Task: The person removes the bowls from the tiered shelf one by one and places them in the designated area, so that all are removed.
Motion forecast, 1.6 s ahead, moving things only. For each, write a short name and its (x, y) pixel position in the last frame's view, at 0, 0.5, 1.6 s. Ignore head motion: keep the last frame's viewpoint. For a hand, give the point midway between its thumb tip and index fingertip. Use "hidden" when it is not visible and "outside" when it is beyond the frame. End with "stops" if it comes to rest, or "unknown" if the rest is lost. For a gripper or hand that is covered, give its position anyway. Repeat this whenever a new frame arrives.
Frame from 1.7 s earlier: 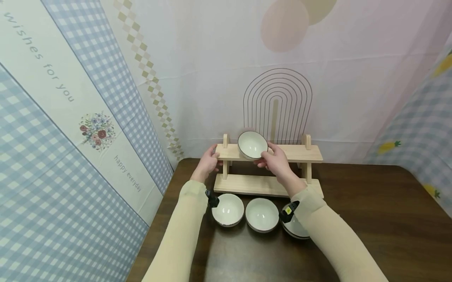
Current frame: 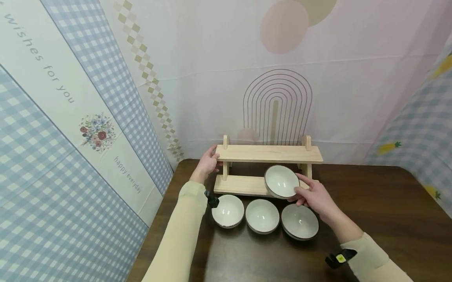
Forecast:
white ceramic bowl with dark rim: (281, 182) (310, 191) (342, 211)
right hand: (297, 181) (325, 188) (357, 205)

